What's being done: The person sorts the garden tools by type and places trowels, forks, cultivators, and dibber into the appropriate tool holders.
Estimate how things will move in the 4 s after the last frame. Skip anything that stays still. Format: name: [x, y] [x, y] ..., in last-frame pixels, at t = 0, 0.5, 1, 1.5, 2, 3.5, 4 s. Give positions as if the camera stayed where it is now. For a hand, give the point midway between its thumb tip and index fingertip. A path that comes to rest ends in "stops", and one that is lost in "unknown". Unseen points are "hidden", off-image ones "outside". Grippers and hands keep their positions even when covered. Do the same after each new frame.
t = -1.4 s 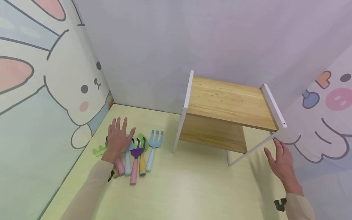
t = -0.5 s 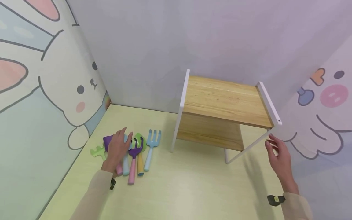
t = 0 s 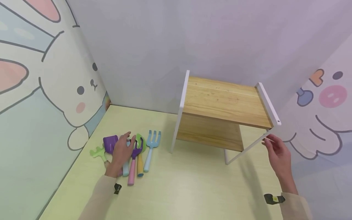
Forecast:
left hand: [130, 135] [138, 141] [143, 145] [148, 150] [149, 153] [154, 155] [153, 153]

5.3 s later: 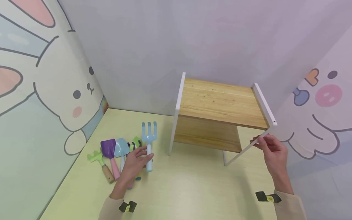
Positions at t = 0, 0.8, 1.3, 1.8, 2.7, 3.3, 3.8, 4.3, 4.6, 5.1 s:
light blue garden fork: [149, 145] [150, 141] [152, 142] [158, 144] [178, 141] [192, 133] [201, 124] [208, 118] [212, 115] [220, 108]
left hand: [149, 152] [150, 150] [153, 153] [158, 157] [178, 154] [192, 146] [202, 136] [210, 130] [215, 126] [224, 117]

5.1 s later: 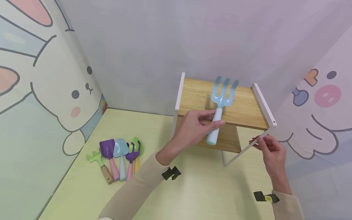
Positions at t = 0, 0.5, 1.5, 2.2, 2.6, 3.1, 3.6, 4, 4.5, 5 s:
light blue garden fork: [219, 108] [226, 104] [239, 101] stops
left hand: [223, 118] [230, 112] [245, 108] [248, 112] [248, 114] [248, 112] [249, 107] [248, 104] [243, 110] [237, 118]

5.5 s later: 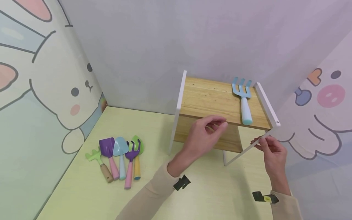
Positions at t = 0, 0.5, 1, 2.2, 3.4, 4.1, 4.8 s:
left hand: [229, 125] [213, 133] [197, 140] [168, 151] [149, 163] [138, 167] [135, 167]

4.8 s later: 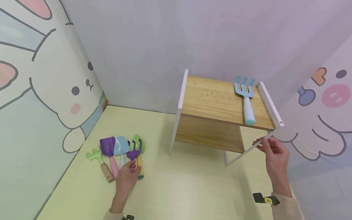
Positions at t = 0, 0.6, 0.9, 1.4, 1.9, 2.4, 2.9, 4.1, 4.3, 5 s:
green trowel with yellow handle: [139, 156] [140, 156] [141, 156] [143, 156] [148, 157] [151, 157] [153, 159] [162, 164] [166, 165] [182, 162]
left hand: [136, 167] [140, 167] [141, 166] [142, 165] [146, 167] [150, 169] [152, 172] [161, 180] [164, 180] [179, 178]

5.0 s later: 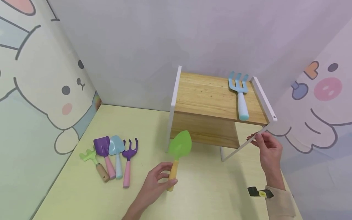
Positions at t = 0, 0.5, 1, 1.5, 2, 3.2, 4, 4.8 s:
green trowel with yellow handle: [177, 160] [184, 155] [189, 146] [196, 138] [204, 134] [212, 125] [218, 124] [221, 126]
left hand: [175, 176] [183, 170] [188, 161] [196, 152] [205, 147] [215, 134] [222, 132] [227, 134]

